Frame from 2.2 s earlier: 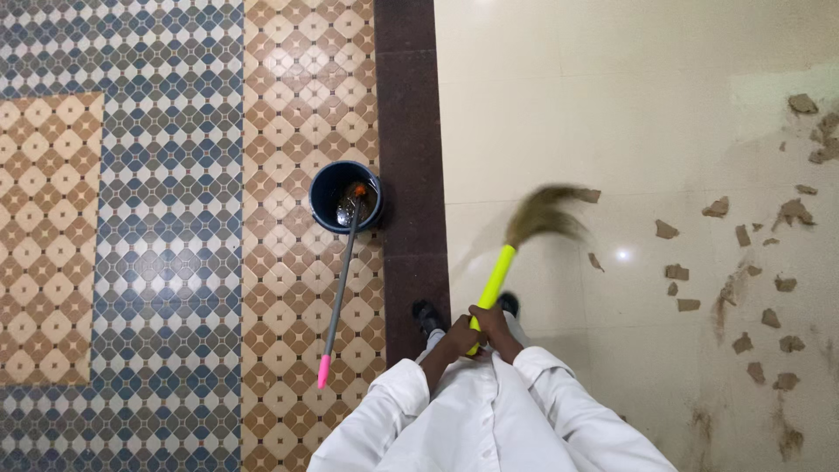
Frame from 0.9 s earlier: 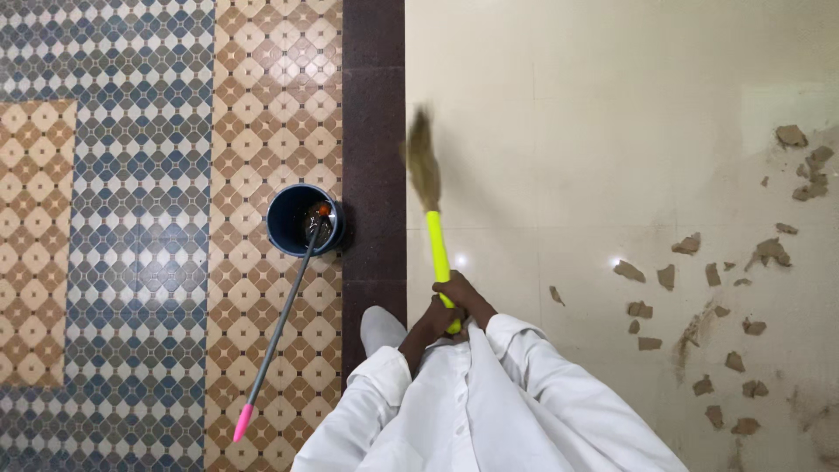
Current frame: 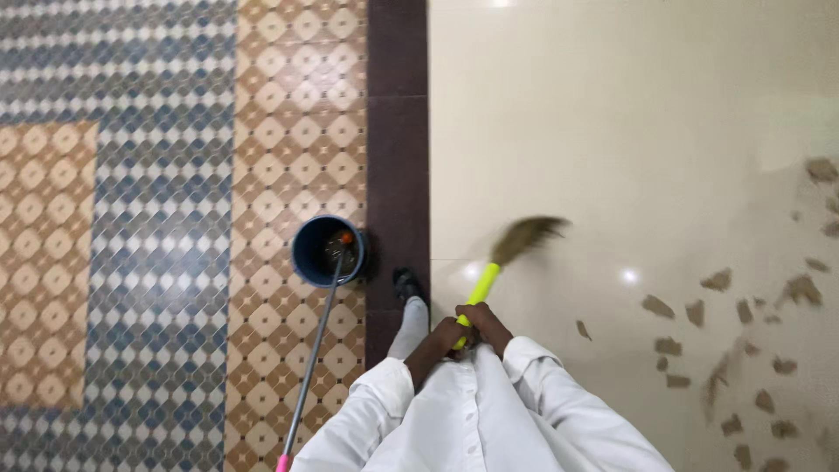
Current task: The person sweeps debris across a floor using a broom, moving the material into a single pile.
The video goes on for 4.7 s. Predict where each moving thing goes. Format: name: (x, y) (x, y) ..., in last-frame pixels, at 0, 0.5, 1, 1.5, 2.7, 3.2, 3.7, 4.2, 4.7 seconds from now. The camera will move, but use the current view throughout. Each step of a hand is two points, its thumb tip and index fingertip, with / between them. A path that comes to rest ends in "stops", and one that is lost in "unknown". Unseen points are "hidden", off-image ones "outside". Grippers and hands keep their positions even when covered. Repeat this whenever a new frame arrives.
grass broom with neon yellow handle: (492, 270) (372, 198) (438, 209) (401, 131) (461, 77) (395, 84) outside (399, 15) outside
left hand: (472, 333)/(472, 335) (415, 287)/(412, 277) (431, 271)/(433, 272) (434, 219)/(430, 211) (464, 163)/(465, 165) (430, 123)/(435, 125) (428, 75)/(431, 79) (437, 49)/(439, 53) (488, 8)/(486, 12)
right hand: (455, 308)/(457, 316) (387, 272)/(399, 248) (409, 253)/(416, 259) (405, 204)/(418, 186) (447, 151)/(450, 149) (398, 122)/(407, 131) (409, 61)/(412, 67) (402, 49)/(407, 64) outside/(462, 1)

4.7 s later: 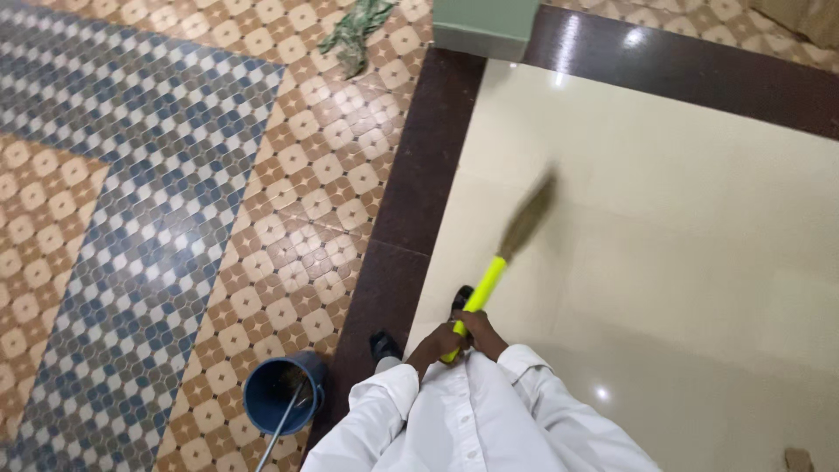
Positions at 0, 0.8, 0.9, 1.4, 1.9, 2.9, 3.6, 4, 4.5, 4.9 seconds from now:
grass broom with neon yellow handle: (498, 264) (453, 226) (473, 224) (456, 221) (456, 121) (471, 86) (403, 183) (432, 162) (373, 167) (433, 105)
left hand: (471, 341)/(468, 339) (477, 310)/(477, 307) (484, 308)/(483, 302) (462, 268)/(465, 273) (471, 205)/(472, 202) (518, 135)/(519, 143) (482, 175)/(476, 180) (468, 194)/(471, 199) (446, 178)/(424, 194) (464, 170)/(463, 174)
right hand: (449, 309)/(450, 313) (447, 286)/(453, 283) (456, 282)/(459, 281) (431, 250)/(433, 261) (446, 182)/(454, 177) (484, 146)/(492, 142) (462, 202)/(453, 201) (446, 207)/(450, 210) (418, 198)/(416, 197) (436, 163)/(440, 171)

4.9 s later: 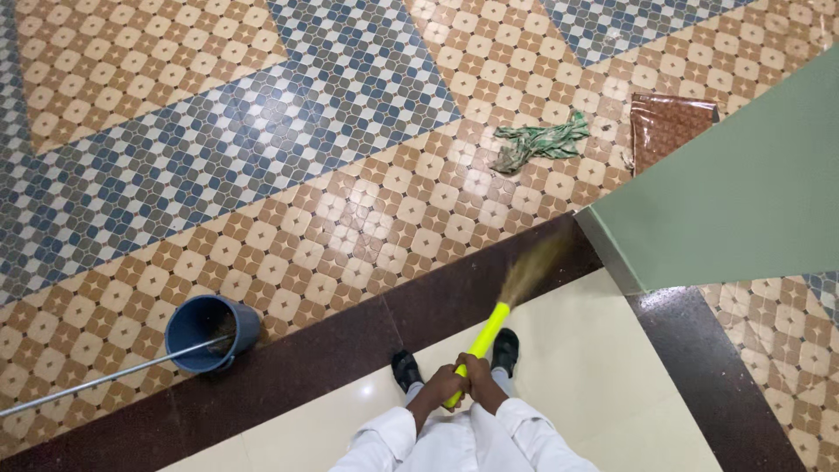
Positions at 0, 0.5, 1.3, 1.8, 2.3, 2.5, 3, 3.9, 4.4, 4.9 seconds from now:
grass broom with neon yellow handle: (502, 309) (500, 289) (555, 276) (600, 283) (577, 243) (603, 252) (551, 224) (607, 270) (605, 321) (665, 304)
left hand: (470, 386)/(468, 382) (533, 354)/(531, 357) (584, 352)/(583, 347) (585, 343)/(581, 347) (598, 326)/(598, 327) (579, 311)/(577, 313) (564, 292)/(563, 291) (555, 310)/(554, 314) (555, 323)/(547, 326) (607, 333)/(601, 337)
right hand: (458, 353)/(455, 360) (496, 339)/(500, 346) (549, 328)/(550, 333) (560, 312)/(559, 325) (557, 295)/(560, 295) (556, 280)/(557, 284) (529, 263)/(531, 269) (555, 275)/(551, 280) (559, 296)/(547, 301) (606, 299)/(608, 308)

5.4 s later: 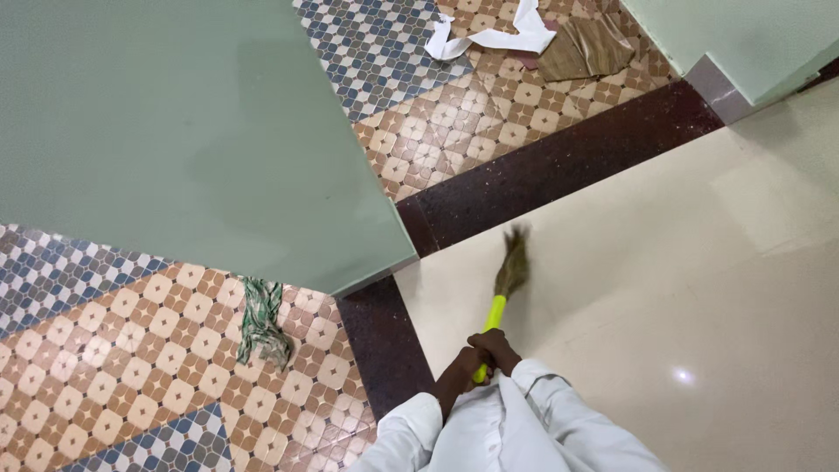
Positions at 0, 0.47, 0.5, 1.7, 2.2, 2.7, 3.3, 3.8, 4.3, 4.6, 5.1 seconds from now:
grass broom with neon yellow handle: (499, 302) (439, 240) (438, 243) (504, 174) (665, 154) (704, 174) outside outside outside outside outside
left hand: (492, 350)/(494, 360) (490, 304)/(492, 299) (490, 302)/(492, 297) (535, 201)/(536, 204) (614, 197)/(614, 199) (689, 203)/(684, 208) (808, 203)/(800, 208) outside outside outside outside
right hand: (465, 336)/(472, 348) (451, 292)/(468, 282) (451, 288)/(466, 280) (499, 209)/(512, 212) (603, 175)/(613, 192) (659, 183)/(656, 199) outside/(822, 189) outside outside outside outside

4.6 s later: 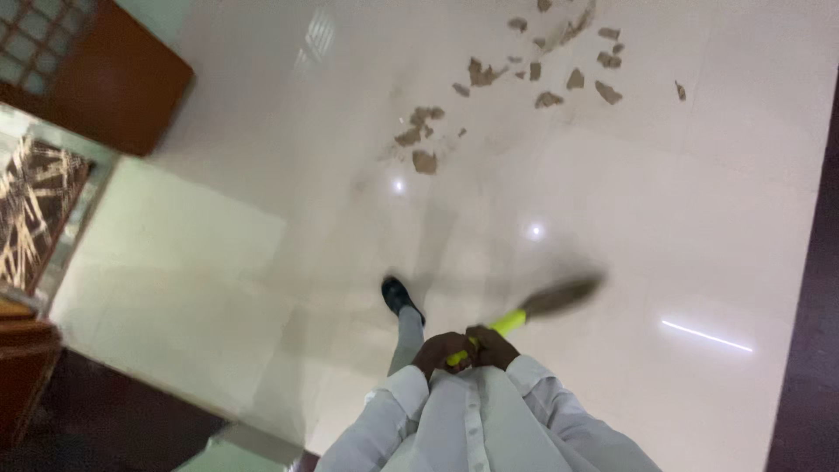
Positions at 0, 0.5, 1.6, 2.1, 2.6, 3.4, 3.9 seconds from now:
grass broom with neon yellow handle: (518, 317) (427, 211) (417, 149) (365, 149) (448, 146) (418, 174) (490, 98)
left hand: (465, 336)/(464, 342) (417, 267)/(418, 273) (458, 178)/(459, 189) (433, 163)/(437, 168) (489, 173)/(489, 182) (471, 169)/(474, 176) (509, 152)/(507, 148)
right hand: (463, 324)/(467, 337) (398, 252)/(404, 256) (442, 190)/(439, 192) (429, 184)/(425, 187) (476, 187)/(472, 192) (466, 184)/(463, 190) (496, 163)/(495, 153)

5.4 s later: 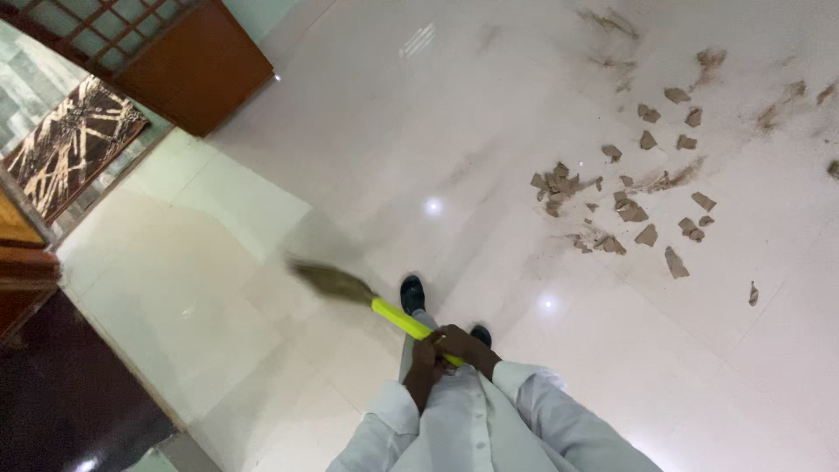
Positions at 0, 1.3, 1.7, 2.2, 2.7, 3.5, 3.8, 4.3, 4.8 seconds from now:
grass broom with neon yellow handle: (378, 305) (411, 206) (489, 166) (401, 177) (488, 207) (527, 338) (543, 276) (570, 330) (575, 277)
left hand: (438, 328)/(445, 330) (437, 233)/(443, 242) (472, 215)/(478, 217) (454, 217)/(457, 221) (478, 262)/(478, 270) (491, 359)/(492, 358) (505, 339)/(505, 331) (513, 356)/(513, 345) (529, 344)/(529, 318)
right hand: (426, 348)/(424, 337) (427, 236)/(422, 247) (457, 219)/(451, 223) (437, 227)/(435, 237) (456, 263)/(451, 266) (498, 322)/(491, 323) (501, 296)/(498, 300) (516, 320)/(511, 329) (525, 303)/(528, 304)

